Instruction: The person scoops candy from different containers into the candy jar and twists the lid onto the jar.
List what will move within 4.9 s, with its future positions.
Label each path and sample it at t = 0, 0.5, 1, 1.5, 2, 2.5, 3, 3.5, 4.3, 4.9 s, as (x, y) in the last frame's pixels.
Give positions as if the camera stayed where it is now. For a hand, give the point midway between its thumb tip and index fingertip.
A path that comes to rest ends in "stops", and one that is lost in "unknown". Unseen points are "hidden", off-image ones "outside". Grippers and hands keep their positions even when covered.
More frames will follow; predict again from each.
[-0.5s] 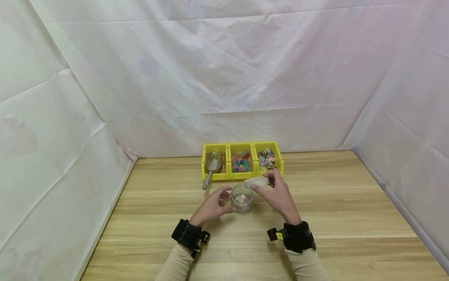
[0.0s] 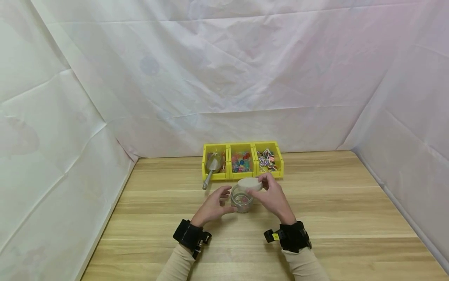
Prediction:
white round jar lid: (250, 184) (246, 187) (244, 189) (242, 192) stops
right hand: (253, 187) (247, 190) (243, 190) (241, 191) stops

